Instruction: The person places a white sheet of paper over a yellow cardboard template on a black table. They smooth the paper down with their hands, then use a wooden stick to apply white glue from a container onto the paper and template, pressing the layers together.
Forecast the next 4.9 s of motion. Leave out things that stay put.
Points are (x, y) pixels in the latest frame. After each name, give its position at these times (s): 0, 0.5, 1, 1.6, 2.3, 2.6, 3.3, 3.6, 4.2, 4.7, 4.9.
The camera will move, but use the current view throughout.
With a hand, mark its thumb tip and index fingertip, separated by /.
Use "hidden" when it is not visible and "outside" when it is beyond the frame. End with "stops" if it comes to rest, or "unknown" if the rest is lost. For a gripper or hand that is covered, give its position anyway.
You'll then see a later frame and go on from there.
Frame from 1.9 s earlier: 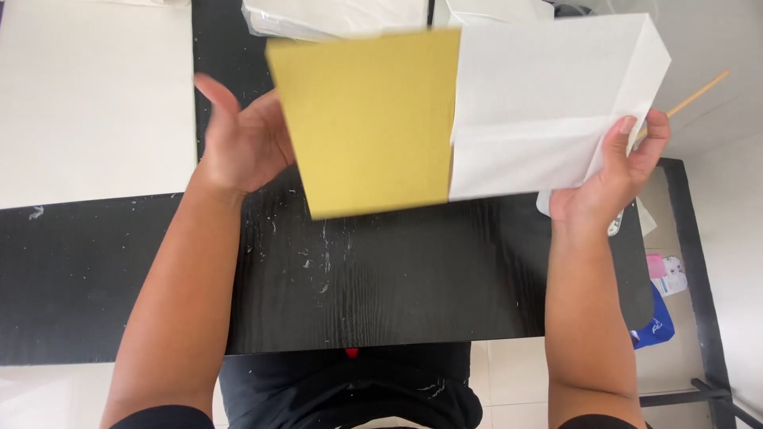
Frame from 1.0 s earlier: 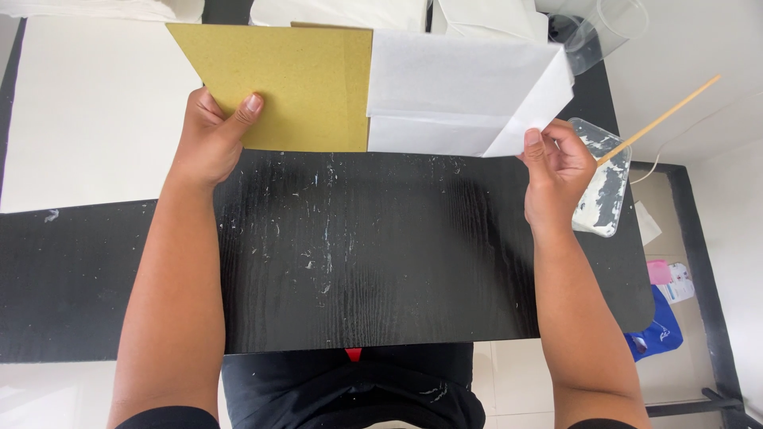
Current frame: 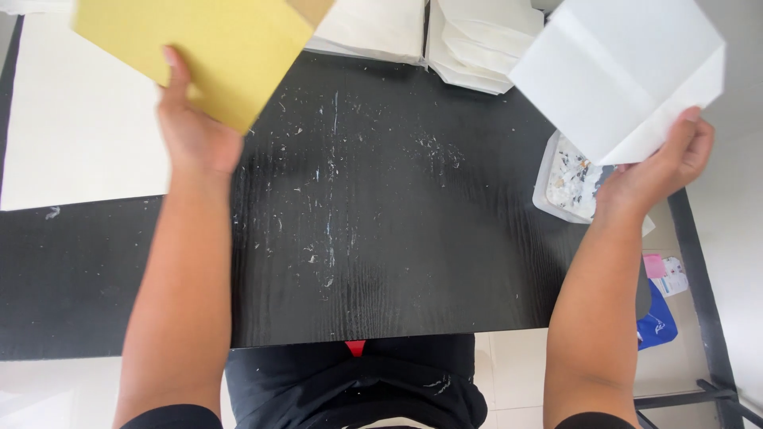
yellow cardboard template: (232, 36) (293, 46) (299, 47) (322, 55) (398, 91) (394, 192) (371, 217) stops
folded white paper bag: (620, 74) (559, 21) (526, 9) (496, 13) (504, 15) stops
white sheet of paper: (86, 113) (86, 113) (86, 113) (86, 113) (86, 113) (86, 113) (86, 113) (96, 113) (71, 95) (78, 103) (75, 101)
left hand: (171, 49)/(189, 31) (273, 93)/(266, 73) (279, 102)/(282, 90) (286, 109)/(300, 114) (225, 152)/(272, 83) (305, 95)/(300, 90) (210, 196)/(177, 135) (157, 172)/(164, 156) (97, 134)/(95, 115) (142, 177)/(145, 157) (128, 156)/(136, 154)
right hand: (695, 115)/(672, 130) (634, 37)/(620, 35) (534, 31)/(534, 25) (488, 42)/(504, 44) (476, 59)/(491, 37) (440, 147)/(446, 109) (400, 166)/(401, 161) (402, 159)/(401, 157) (397, 153)/(398, 149) (141, 31)/(128, 35) (154, 12)/outside

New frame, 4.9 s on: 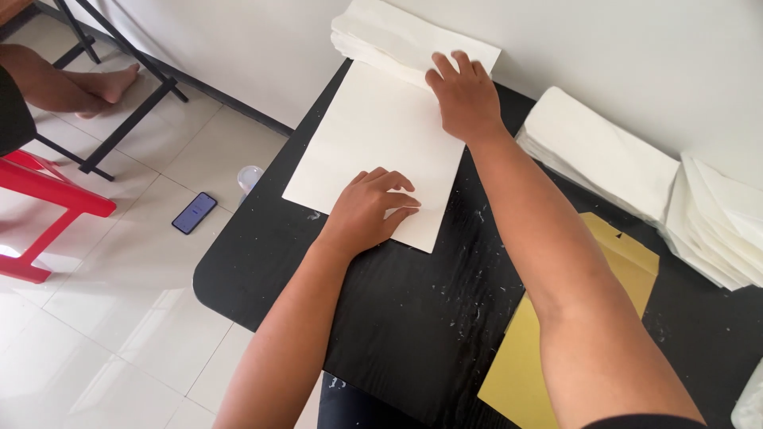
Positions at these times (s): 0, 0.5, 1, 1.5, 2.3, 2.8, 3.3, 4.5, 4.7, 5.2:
yellow cardboard template: (527, 346) (527, 346) (527, 346) (527, 346) (527, 346) (527, 346) (527, 346) (557, 420) (580, 403) (589, 378)
white sheet of paper: (381, 143) (360, 134) (389, 204) (695, 333) (753, 307) (729, 306) outside outside outside outside
left hand: (414, 208)/(417, 208) (378, 169)/(397, 173) (339, 181)/(347, 175) (448, 235)/(477, 249) (611, 244)/(597, 224) (556, 196)/(555, 201) (557, 212)/(569, 199) (641, 293)/(646, 301) (619, 253)/(624, 260) (619, 254)/(619, 259)
right hand: (457, 98)/(437, 79) (460, 78)/(436, 77) (410, 232)/(408, 197) outside outside outside/(749, 341) outside outside outside (715, 319)/(717, 337)

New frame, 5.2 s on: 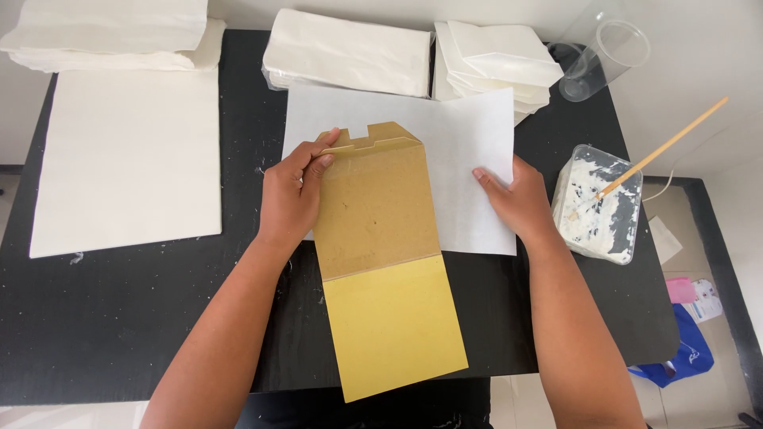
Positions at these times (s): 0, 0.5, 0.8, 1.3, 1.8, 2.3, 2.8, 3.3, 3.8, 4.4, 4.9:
white sheet of paper: (447, 173) (448, 185) (451, 196) (315, 176) stops
left hand: (329, 151)/(339, 154) (338, 147)/(340, 147) (355, 154)/(355, 150) (341, 163)/(350, 157) (346, 165)/(356, 159) (347, 159)/(357, 157) (399, 247)/(404, 177) (408, 270)/(403, 197) stops
right hand: (472, 164)/(484, 178) (453, 184)/(459, 157) (454, 180)/(454, 157) (444, 192)/(452, 155) (455, 189)/(465, 155) stops

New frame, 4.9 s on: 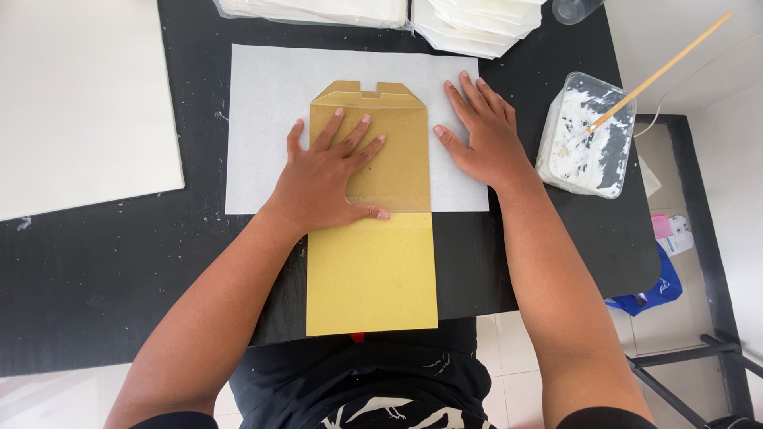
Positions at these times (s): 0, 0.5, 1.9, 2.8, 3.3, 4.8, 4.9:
white sheet of paper: (274, 113) (274, 113) (264, 124) (383, 130) (292, 128) stops
left hand: (390, 217)/(383, 136) (387, 228)/(376, 120) (387, 228)/(375, 122) (385, 203)/(373, 127) (382, 200)/(375, 127) (442, 136)/(435, 98) (446, 109)/(432, 66)
right hand: (440, 127)/(447, 84) (439, 127)/(448, 83) (404, 111)/(403, 48) (401, 130)/(390, 100) (408, 238)/(417, 196) (402, 243)/(422, 195) (401, 244)/(423, 196)

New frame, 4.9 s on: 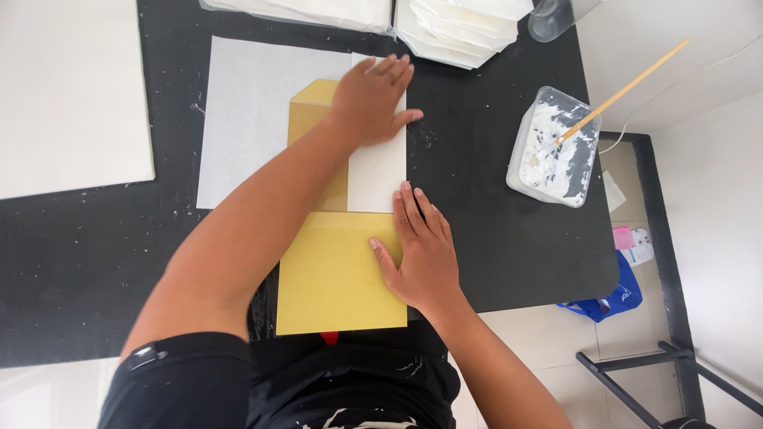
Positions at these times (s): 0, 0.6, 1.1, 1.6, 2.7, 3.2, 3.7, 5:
white sheet of paper: (268, 119) (268, 119) (268, 119) (268, 119) (269, 127) (261, 129) (330, 131) (356, 135)
left hand: (422, 113)/(410, 72) (406, 166)/(409, 131) (413, 176)/(416, 136) (385, 141)/(377, 96) (262, 97)/(227, 48) (230, 88)/(174, 55) (312, 96)/(310, 118) (354, 154)/(353, 104)
right hand: (373, 244)/(397, 197) (373, 244)/(396, 198) (373, 243)/(396, 197) (375, 233)/(398, 200) (374, 102)/(377, 69) stops

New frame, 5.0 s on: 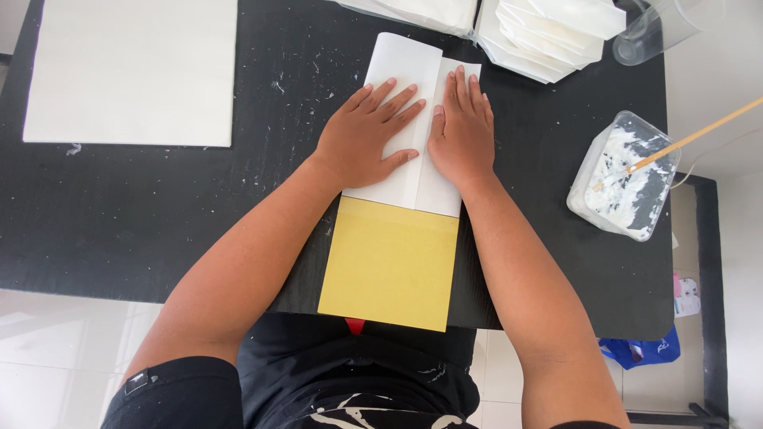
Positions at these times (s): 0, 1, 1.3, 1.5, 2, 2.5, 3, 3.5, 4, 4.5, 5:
yellow cardboard template: (397, 223) (397, 223) (397, 223) (397, 223) (397, 223) (397, 223) (393, 227) (419, 239) (461, 270) (456, 263) (452, 254)
white sheet of paper: (420, 133) (443, 106) (443, 106) (443, 106) (443, 106) (443, 106) (418, 132) (440, 151) (491, 176) (493, 163) (476, 159)
left hand: (416, 152)/(424, 102) (431, 170)/(424, 103) (428, 167)/(430, 107) (427, 165)/(421, 104) (427, 168)/(423, 109) (427, 170)/(423, 108) (430, 175)/(433, 117) (446, 182)/(447, 124) (500, 217)/(497, 155) (482, 181)/(495, 140) (463, 140)/(445, 94)
right hand: (441, 109)/(451, 73) (370, 89)/(367, 61) (341, 74)/(361, 61) (351, 63)/(365, 53) (338, 82)/(363, 74) (370, 63)/(385, 34) (364, 328)/(360, 292) (432, 328)/(416, 308) (455, 366)/(465, 340) (475, 244)/(480, 215) (473, 233)/(470, 211)

